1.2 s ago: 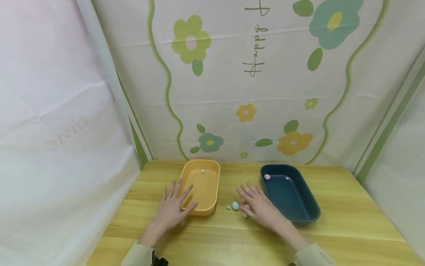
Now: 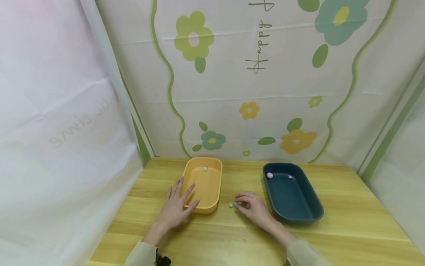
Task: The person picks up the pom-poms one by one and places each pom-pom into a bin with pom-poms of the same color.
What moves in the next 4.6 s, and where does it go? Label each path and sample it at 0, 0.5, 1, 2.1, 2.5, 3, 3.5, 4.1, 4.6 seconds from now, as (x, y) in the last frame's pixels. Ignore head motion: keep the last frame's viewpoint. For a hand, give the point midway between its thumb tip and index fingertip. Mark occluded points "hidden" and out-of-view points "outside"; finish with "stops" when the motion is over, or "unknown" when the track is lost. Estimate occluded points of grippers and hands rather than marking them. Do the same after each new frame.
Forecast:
large light blue pom-pom: (238, 204) (238, 203) (237, 198) (230, 194) (227, 189) (222, 186) (218, 181) (212, 178) (211, 177)
right hand: (235, 206) (237, 206) (237, 201) (229, 198) (226, 192) (221, 188) (216, 184) (210, 180) (209, 179)

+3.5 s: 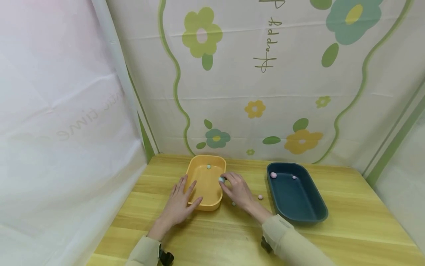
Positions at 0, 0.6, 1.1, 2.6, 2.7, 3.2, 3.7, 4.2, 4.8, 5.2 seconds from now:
large light blue pom-pom: (222, 180) (216, 176) (215, 175) (195, 200) stops
small light blue pom-pom: (234, 203) (234, 203) (234, 203) (234, 203) (234, 203) (234, 203) (234, 204) (234, 201) (234, 192) (231, 188)
right hand: (220, 182) (214, 178) (213, 177) (231, 199) (230, 201) (231, 205) (234, 207) (234, 204) (233, 195) (231, 190)

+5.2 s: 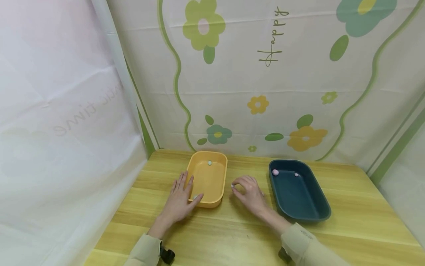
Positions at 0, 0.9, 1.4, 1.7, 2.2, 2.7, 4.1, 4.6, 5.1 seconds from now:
small light blue pom-pom: (232, 186) (221, 177) (218, 175) (217, 173) (217, 179) (216, 186) stops
right hand: (232, 188) (221, 180) (217, 177) (217, 175) (216, 175) (229, 181) (296, 188) (307, 194) (311, 197)

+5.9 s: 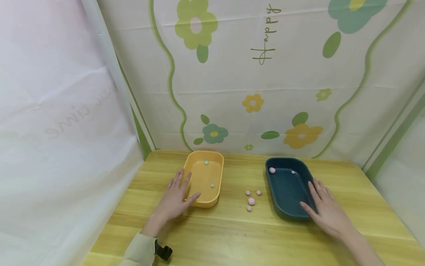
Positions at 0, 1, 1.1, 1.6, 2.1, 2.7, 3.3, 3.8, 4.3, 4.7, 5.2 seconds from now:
left hand: (194, 184) (219, 186) (222, 187) (235, 192) (245, 195) (248, 195) stops

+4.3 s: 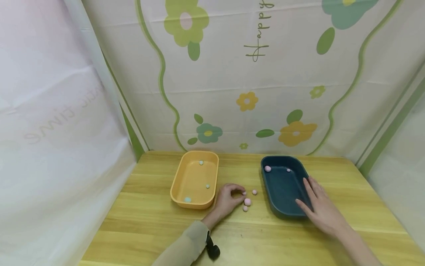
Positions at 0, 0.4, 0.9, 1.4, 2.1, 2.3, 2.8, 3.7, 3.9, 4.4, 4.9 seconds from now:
small pink pom-pom: (244, 193) (244, 193) (243, 193) (242, 191) (246, 190) (248, 189) (255, 187) (269, 184) (272, 186) (278, 182) (281, 182)
left hand: (247, 196) (247, 197) (245, 196) (244, 194) (248, 191) (249, 191) (256, 189) (271, 186) (275, 188) (281, 185) (284, 185)

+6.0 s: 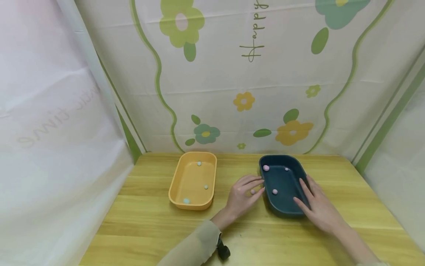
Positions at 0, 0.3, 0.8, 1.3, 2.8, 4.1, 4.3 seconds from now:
left hand: (265, 187) (260, 191) (254, 198) (252, 203) (250, 204) (252, 204) (253, 201)

